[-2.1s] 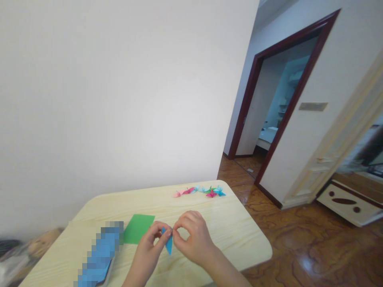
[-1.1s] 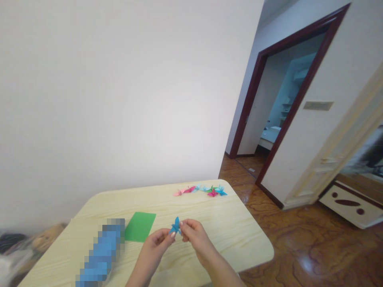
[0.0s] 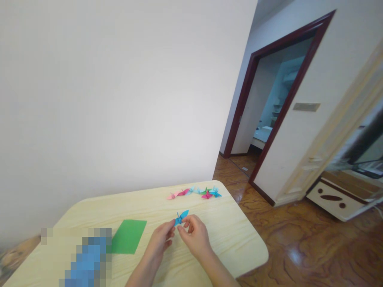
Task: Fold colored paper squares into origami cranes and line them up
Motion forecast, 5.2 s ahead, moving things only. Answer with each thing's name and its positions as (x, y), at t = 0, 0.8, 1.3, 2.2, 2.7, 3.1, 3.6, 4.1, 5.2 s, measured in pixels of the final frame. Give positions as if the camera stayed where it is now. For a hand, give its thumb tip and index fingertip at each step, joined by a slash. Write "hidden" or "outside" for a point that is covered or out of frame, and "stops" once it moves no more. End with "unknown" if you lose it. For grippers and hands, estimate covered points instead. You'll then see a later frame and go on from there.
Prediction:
blue origami crane: (180, 218) (196, 193) stops
green origami paper: (128, 237) (128, 237) (128, 237) (164, 227) (165, 232) (169, 233) (170, 210) (169, 208) (174, 211)
left hand: (176, 218)/(174, 226) (176, 218)/(176, 220) (177, 219)/(177, 220) (166, 241)/(170, 236) (157, 227)/(160, 218) (161, 225)/(164, 218) (164, 211)/(160, 215) (163, 210)/(170, 208) (171, 213)/(169, 218)
right hand: (181, 227)/(183, 223) (198, 196)/(197, 197) (199, 199)/(199, 198) (175, 246)/(172, 236) (171, 241)/(170, 233) (177, 230)/(173, 213) (176, 210)/(175, 205) (182, 214)/(171, 207) (173, 211)/(174, 210)

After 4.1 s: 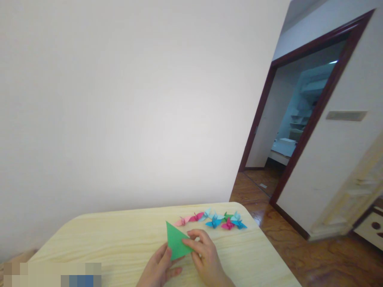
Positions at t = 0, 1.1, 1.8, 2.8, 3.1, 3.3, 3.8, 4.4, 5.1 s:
green origami paper: (178, 242) (185, 249) (185, 251) (185, 253) (185, 254) (185, 257) (184, 254) (188, 259) (182, 254)
left hand: (171, 248)/(180, 241) (182, 254)/(178, 259) (180, 253)/(181, 258) (180, 253)/(181, 255) (177, 250)/(177, 253) (178, 253)/(178, 255) (177, 253)/(176, 254) (180, 255)/(178, 257) (177, 249)/(175, 253)
right hand: (196, 253)/(182, 241) (184, 250)/(185, 247) (185, 248)/(184, 251) (184, 248)/(185, 253) (184, 249)/(185, 253) (190, 243)/(190, 240) (194, 237)/(193, 237) (201, 228)/(199, 236) (185, 247)/(184, 265)

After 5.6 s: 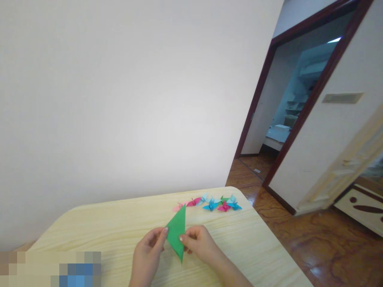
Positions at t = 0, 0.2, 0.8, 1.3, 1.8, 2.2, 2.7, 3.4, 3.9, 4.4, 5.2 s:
green origami paper: (177, 232) (175, 228) (178, 258) (182, 255) (182, 251) (184, 257) (193, 239) (182, 236) (176, 245) (180, 247) (186, 232)
left hand: (171, 229)/(169, 233) (169, 227)/(167, 232) (175, 242)/(176, 248) (177, 245)/(180, 245) (176, 242)/(175, 250) (181, 247)/(179, 257) (184, 245)/(181, 258) (181, 237)/(179, 244) (173, 232)/(175, 245) (181, 242)/(181, 238) (177, 239)/(178, 236)
right hand: (177, 239)/(181, 249) (178, 234)/(180, 243) (187, 249)/(182, 251) (185, 233)/(184, 233) (199, 210)/(197, 215) (195, 214)/(194, 220) (189, 222)/(193, 228) (183, 236)/(183, 228) (191, 237)/(180, 239) (184, 235)/(181, 233) (190, 225)/(192, 228)

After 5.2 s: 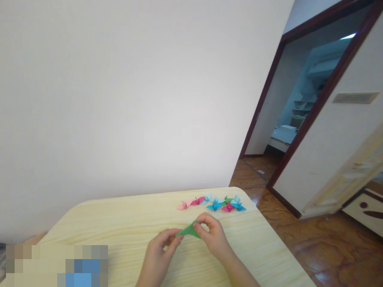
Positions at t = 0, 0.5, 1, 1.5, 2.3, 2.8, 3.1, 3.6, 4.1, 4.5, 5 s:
green origami paper: (190, 230) (189, 234) (187, 236) (188, 242) (188, 240) (188, 244) (185, 239) (179, 256) (175, 244) (174, 240) (174, 238)
left hand: (181, 237)/(182, 234) (180, 236)/(182, 235) (183, 237)/(183, 237) (184, 238)/(184, 243) (182, 235)/(181, 241) (183, 239)/(181, 240) (180, 234)/(177, 243) (182, 235)/(177, 246) (173, 226)/(169, 238) (175, 224)/(174, 232) (172, 226)/(177, 225)
right hand: (194, 224)/(196, 227) (194, 226)/(195, 230) (191, 230)/(191, 234) (190, 233)/(189, 238) (188, 230)/(188, 232) (185, 234)/(186, 237) (186, 231)/(187, 239) (186, 245)/(188, 252) (193, 231)/(193, 240) (186, 238)/(183, 228) (185, 234)/(184, 228)

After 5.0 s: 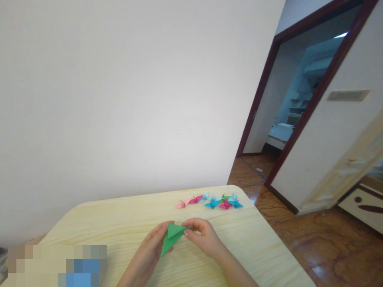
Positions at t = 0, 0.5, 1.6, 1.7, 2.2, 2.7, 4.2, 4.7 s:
green origami paper: (172, 236) (173, 233) (175, 229) (177, 230) (179, 229) (180, 230) stops
left hand: (169, 225)/(174, 223) (170, 223)/(177, 223) (172, 224)/(175, 223) (174, 226)/(175, 223) (174, 227)/(176, 226) (178, 230)/(177, 228) (181, 230)/(180, 233) (182, 231)/(180, 236)
right hand: (183, 232)/(182, 226) (184, 233)/(184, 223) (185, 231)/(184, 221) (185, 231)/(185, 222) (186, 227)/(185, 221) (185, 227)/(186, 222) (190, 218)/(188, 227) (184, 228)/(185, 224)

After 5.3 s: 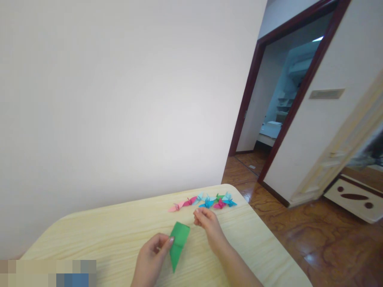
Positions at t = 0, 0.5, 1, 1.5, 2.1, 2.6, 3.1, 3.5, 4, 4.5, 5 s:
green origami paper: (178, 242) (179, 236) (178, 233) (173, 237) (175, 240) (175, 238) (174, 236) (173, 235) (174, 238) (176, 235) (178, 239)
left hand: (176, 238)/(173, 248) (177, 237)/(174, 242) (165, 238)/(167, 225) (174, 237)/(174, 240) (177, 240)/(177, 240) (177, 238)/(177, 241) (177, 237)/(176, 241) (177, 237)/(176, 240) (177, 238)/(176, 240) (175, 238)/(175, 235) (176, 237)/(177, 236)
right hand: (192, 212)/(193, 221) (174, 240)/(181, 227) (180, 235)/(181, 218) (180, 234)/(180, 226) (181, 236)/(183, 230) (180, 237)/(180, 227) (181, 237)/(181, 228) (181, 236)/(181, 228) (181, 237)/(181, 231) (182, 232)/(180, 231) (178, 238)/(175, 235)

